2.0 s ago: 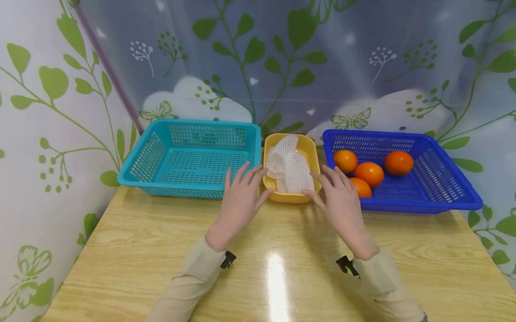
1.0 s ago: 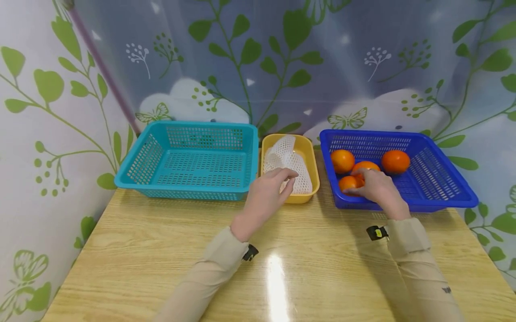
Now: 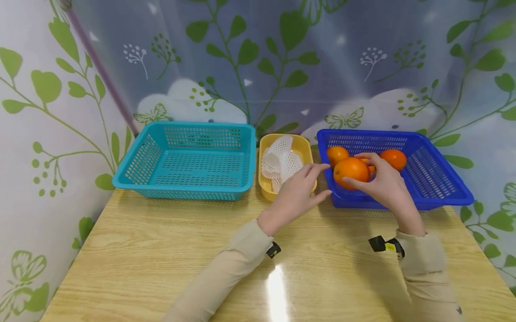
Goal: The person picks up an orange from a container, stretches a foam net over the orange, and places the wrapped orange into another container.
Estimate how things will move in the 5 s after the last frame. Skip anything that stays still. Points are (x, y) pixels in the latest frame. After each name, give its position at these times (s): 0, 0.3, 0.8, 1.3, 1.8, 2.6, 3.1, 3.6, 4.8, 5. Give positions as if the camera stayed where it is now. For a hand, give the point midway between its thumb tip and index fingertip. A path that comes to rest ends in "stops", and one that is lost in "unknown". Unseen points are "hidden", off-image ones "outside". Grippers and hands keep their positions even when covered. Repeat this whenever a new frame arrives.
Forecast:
orange: (352, 173) (338, 183) (324, 177) (312, 178) (295, 196) (282, 216) (277, 219) stops
left hand: (326, 177) (333, 181) (321, 177) (310, 177) (291, 193) (282, 214) stops
right hand: (344, 169) (330, 178) (322, 171) (313, 172) (294, 194) (283, 214) (283, 215) (294, 180) (300, 159) (304, 155)

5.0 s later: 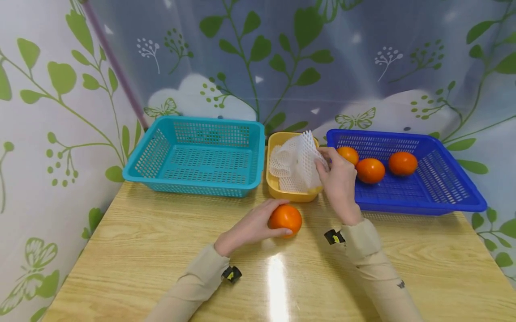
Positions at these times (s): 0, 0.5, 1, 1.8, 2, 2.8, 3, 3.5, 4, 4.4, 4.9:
white foam net sleeve: (307, 161) (314, 155) (314, 164) (301, 174) (304, 194) (297, 196) (295, 203) (289, 217) (288, 220) (287, 220) (286, 216)
left hand: (289, 213) (288, 197) (285, 178) (281, 168) (292, 177) (291, 188) (287, 188) (280, 197) (275, 199) (273, 199) (273, 192)
right hand: (314, 154) (319, 159) (310, 168) (307, 177) (300, 186) (302, 188) (303, 191) (300, 205) (300, 206) (298, 209) (296, 202)

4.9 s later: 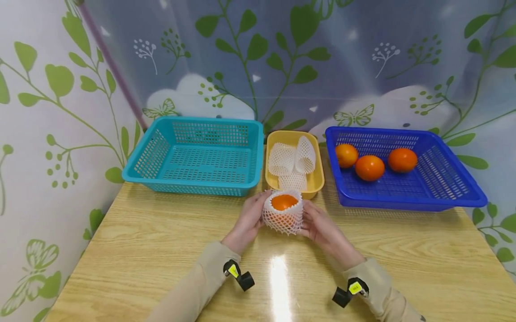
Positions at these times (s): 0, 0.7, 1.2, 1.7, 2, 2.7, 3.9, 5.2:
orange: (284, 211) (283, 213) (284, 209) (286, 205) (286, 200) (295, 193) (291, 192) (238, 162)
white foam net sleeve: (283, 214) (282, 215) (284, 211) (289, 209) (287, 206) (295, 196) (291, 194) (239, 164)
right hand: (296, 200) (293, 198) (298, 194) (302, 193) (301, 195) (298, 193) (299, 190) (312, 173)

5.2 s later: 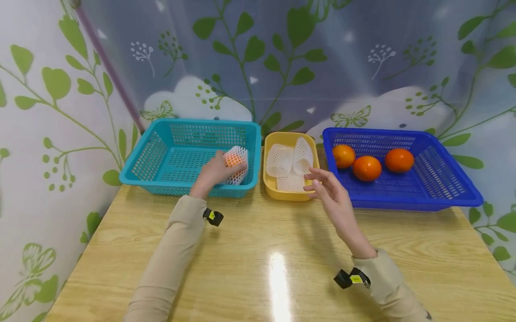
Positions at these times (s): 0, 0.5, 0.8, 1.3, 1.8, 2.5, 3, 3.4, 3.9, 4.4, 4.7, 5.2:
orange: (367, 168) (367, 168) (367, 168) (367, 168) (365, 168) (366, 170) (365, 154) (344, 150) (312, 174) (303, 182) (297, 188) (287, 206)
left hand: (236, 158) (237, 160) (237, 158) (234, 152) (234, 151) (238, 144) (260, 154) (283, 161) (304, 172) (305, 181) (298, 185) (287, 203)
right hand: (310, 174) (318, 171) (335, 160) (358, 149) (358, 162) (360, 166) (361, 146) (348, 144) (319, 164) (308, 173) (301, 182) (293, 204)

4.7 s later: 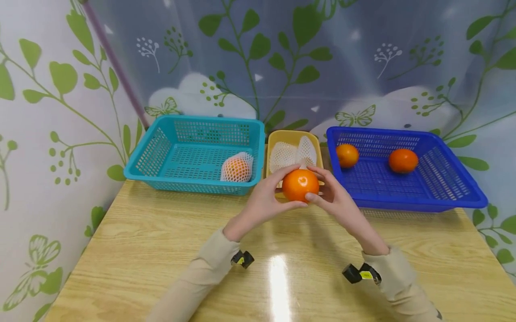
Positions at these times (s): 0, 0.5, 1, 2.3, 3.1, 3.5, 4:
orange: (301, 186) (291, 204) (288, 214) (287, 219) (287, 219) stops
white foam net sleeve: (306, 152) (306, 152) (306, 152) (305, 155) (304, 157) (303, 161) (306, 171)
left hand: (301, 184) (290, 202) (287, 212) (289, 213) (290, 214) (291, 214) (278, 178)
right hand: (305, 180) (295, 202) (290, 212) (307, 161) (313, 154) (324, 148) (328, 154)

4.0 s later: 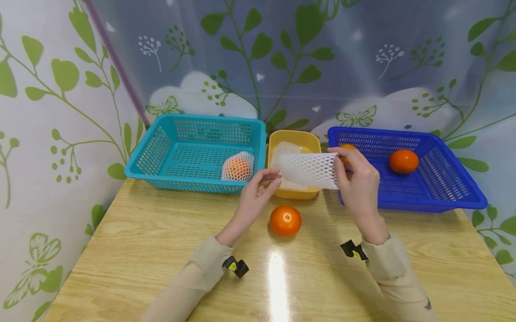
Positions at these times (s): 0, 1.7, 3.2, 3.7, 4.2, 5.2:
orange: (285, 221) (285, 221) (285, 221) (287, 219) (290, 209) (290, 204)
white foam net sleeve: (309, 171) (302, 202) (285, 219) (287, 218) (289, 211) (291, 206)
left hand: (279, 177) (293, 187) (274, 199) (275, 202) (276, 189) (280, 180)
right hand: (330, 154) (299, 191) (298, 207) (299, 206) (295, 195) (301, 189)

